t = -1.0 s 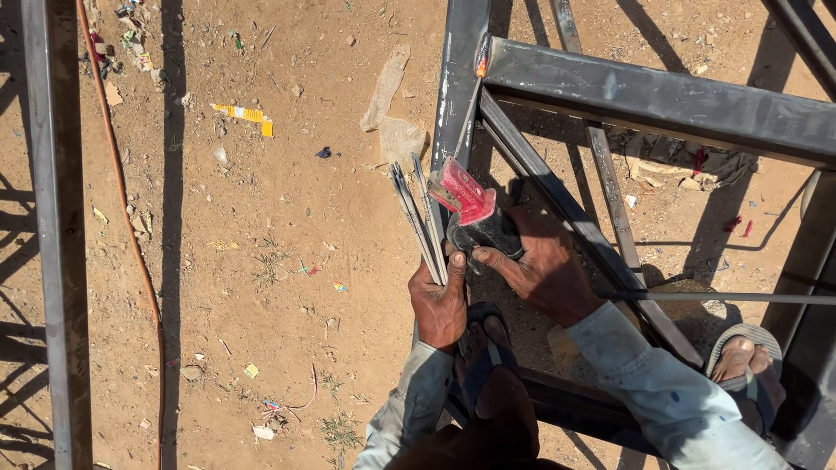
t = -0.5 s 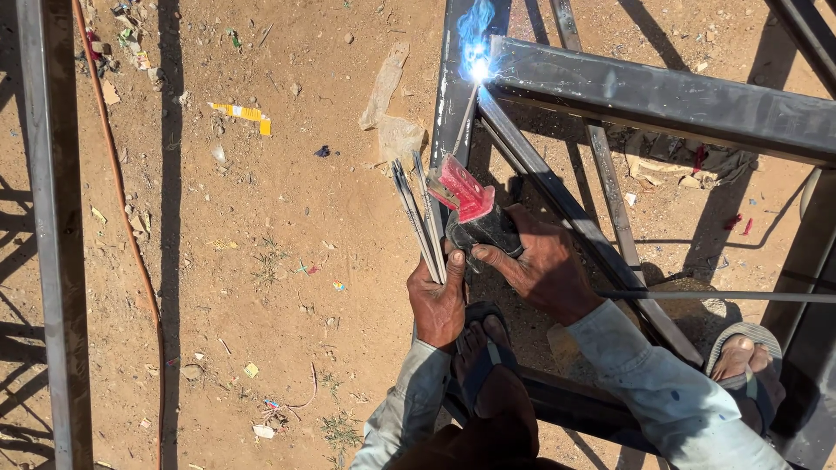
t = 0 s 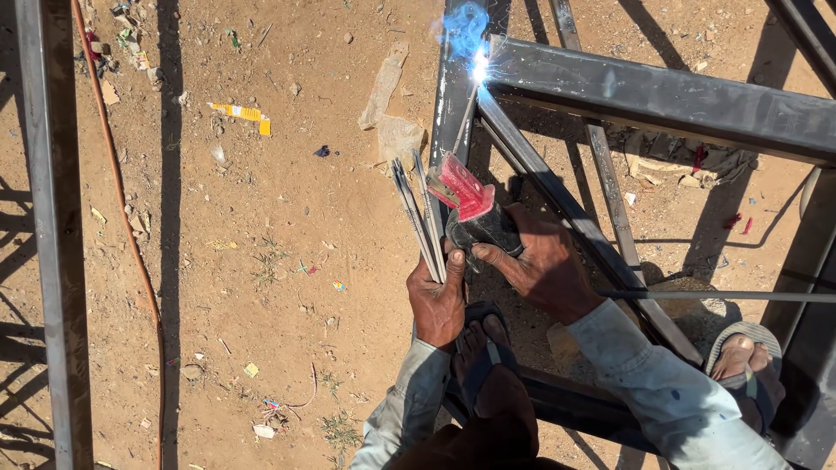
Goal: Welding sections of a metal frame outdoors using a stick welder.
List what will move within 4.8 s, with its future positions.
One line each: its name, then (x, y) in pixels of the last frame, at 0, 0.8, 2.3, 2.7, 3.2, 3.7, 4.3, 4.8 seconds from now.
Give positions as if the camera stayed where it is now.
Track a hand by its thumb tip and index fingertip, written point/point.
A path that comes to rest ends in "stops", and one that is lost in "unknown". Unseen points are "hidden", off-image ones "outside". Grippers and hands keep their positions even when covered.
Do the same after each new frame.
red and black electrode holder: (474, 210) (568, 213) (550, 187) stops
bundle of spare welding rods: (422, 222) (461, 247) (430, 228) stops
single welding electrode: (465, 120) (525, 114) (525, 104) stops
left hand: (459, 253)/(462, 248) (484, 276)/(491, 255) (476, 257)/(483, 239) stops
right hand: (492, 258)/(475, 242) (556, 253)/(539, 259) (575, 200)/(522, 216) (576, 198)/(521, 213) (578, 197)/(525, 215) (579, 195)/(524, 217) (578, 195)/(523, 214) (577, 193)/(524, 209)

